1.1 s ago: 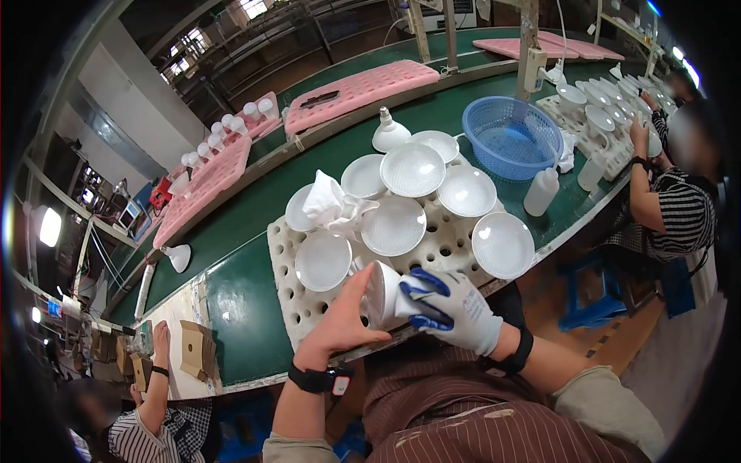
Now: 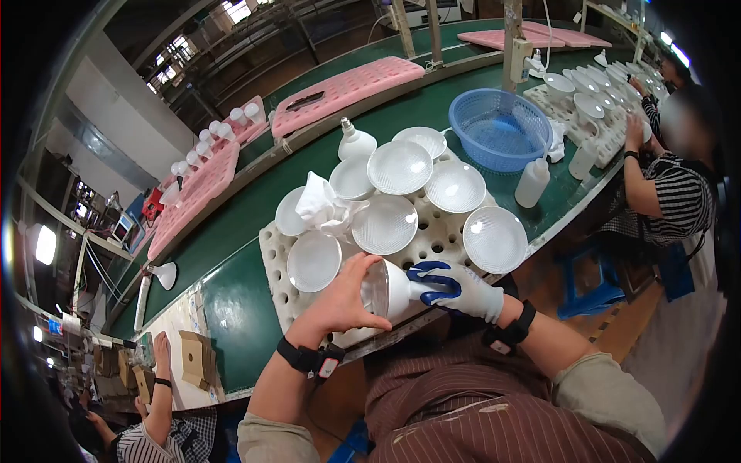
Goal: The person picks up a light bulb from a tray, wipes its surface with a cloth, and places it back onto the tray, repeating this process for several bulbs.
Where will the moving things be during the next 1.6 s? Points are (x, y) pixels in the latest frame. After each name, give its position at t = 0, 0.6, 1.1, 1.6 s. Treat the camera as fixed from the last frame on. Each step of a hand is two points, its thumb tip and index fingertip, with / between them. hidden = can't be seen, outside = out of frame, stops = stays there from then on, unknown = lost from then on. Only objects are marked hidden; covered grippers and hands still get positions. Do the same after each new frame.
white cone-shaped light bulb: (391, 289) (394, 294) (389, 294) (348, 297)
left hand: (388, 326)/(378, 255) (400, 319)/(374, 264) (398, 326)/(369, 266) (313, 323)/(336, 289)
right hand: (425, 304)/(412, 274) (431, 304)/(421, 272) (422, 314)/(410, 283) (396, 335)/(374, 304)

